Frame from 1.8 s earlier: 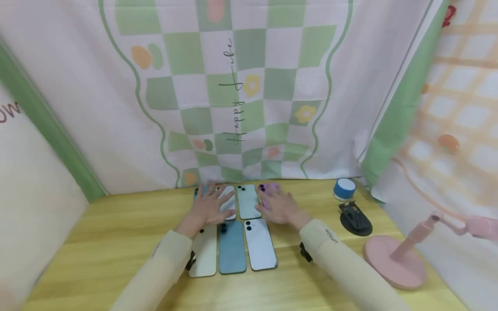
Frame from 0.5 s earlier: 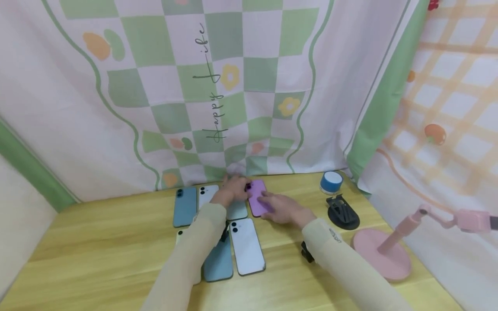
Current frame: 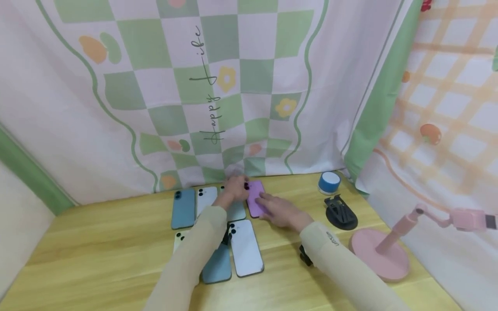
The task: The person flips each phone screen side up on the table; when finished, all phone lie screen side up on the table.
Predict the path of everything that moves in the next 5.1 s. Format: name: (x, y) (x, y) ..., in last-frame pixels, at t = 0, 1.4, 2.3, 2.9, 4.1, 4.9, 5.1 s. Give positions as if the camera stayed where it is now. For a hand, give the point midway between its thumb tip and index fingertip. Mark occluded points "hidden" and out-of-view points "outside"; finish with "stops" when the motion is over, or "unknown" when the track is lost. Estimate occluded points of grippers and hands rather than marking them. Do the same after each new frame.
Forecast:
left hand: (259, 186) (256, 185) (269, 176) (272, 198) (246, 191) (240, 187) (238, 185)
right hand: (268, 207) (273, 193) (278, 193) (284, 198) (246, 208) stops

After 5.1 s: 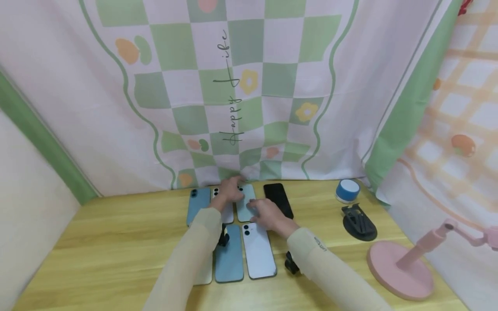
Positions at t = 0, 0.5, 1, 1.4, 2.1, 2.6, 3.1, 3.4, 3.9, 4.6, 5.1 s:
left hand: (253, 187) (250, 184) (248, 188) (246, 187) (256, 181) (265, 180) (264, 192) (262, 199) (260, 201) (259, 201) (236, 195)
right hand: (259, 212) (260, 211) (261, 211) (264, 207) (265, 200) (265, 199) (273, 204) (273, 204) (271, 201) (265, 200) (238, 207)

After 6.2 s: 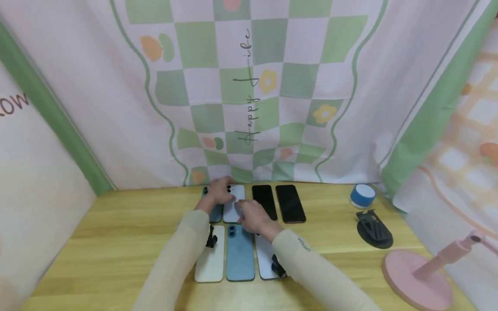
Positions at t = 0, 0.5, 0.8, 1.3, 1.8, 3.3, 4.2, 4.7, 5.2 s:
left hand: (245, 189) (239, 187) (239, 188) (240, 188) (244, 184) (250, 200) (239, 194) (221, 194) (219, 193)
right hand: (247, 213) (247, 214) (247, 214) (246, 210) (251, 201) (255, 202) (250, 197) (226, 205) (220, 212)

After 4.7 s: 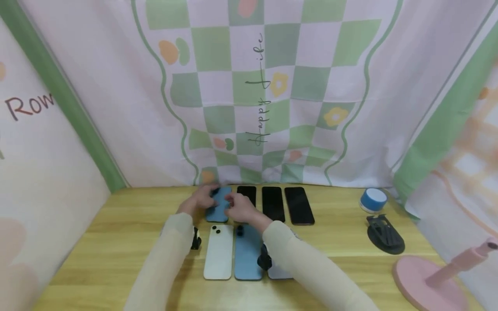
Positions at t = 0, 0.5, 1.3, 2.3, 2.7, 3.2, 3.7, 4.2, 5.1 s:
left hand: (230, 194) (228, 193) (223, 189) (223, 188) (223, 186) (236, 184) (242, 185) (232, 200) (226, 200)
right hand: (235, 204) (229, 211) (232, 218) (234, 210) (238, 204) (235, 203) (242, 204) (239, 203) (227, 205)

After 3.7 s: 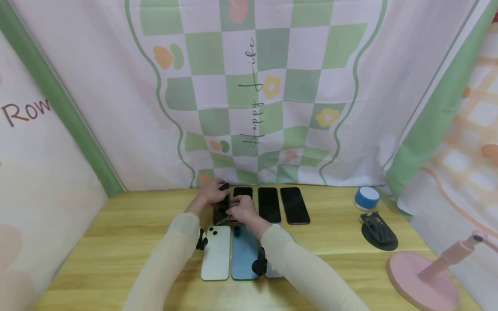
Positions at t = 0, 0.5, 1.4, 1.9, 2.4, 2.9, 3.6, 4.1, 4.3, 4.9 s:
left hand: (238, 186) (228, 201) (222, 202) (243, 200) (275, 229) (278, 237) (279, 237) (279, 224) (277, 225) (278, 230)
right hand: (238, 205) (235, 204) (223, 207) (244, 195) (280, 233) (286, 266) stops

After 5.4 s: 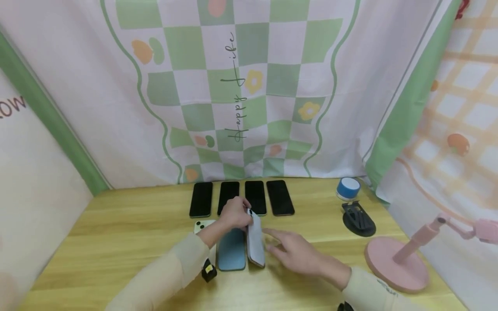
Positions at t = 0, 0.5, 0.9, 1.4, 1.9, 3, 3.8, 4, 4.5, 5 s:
white phone: (255, 238) (260, 239) (266, 239) stops
left hand: (261, 215) (273, 212) (281, 211) (278, 220) (276, 241) (256, 234) (239, 232) (238, 231) (235, 221) (233, 217)
right hand: (274, 238) (281, 234) (280, 235) (282, 237) (286, 241) (264, 235) (240, 258) (240, 257) stops

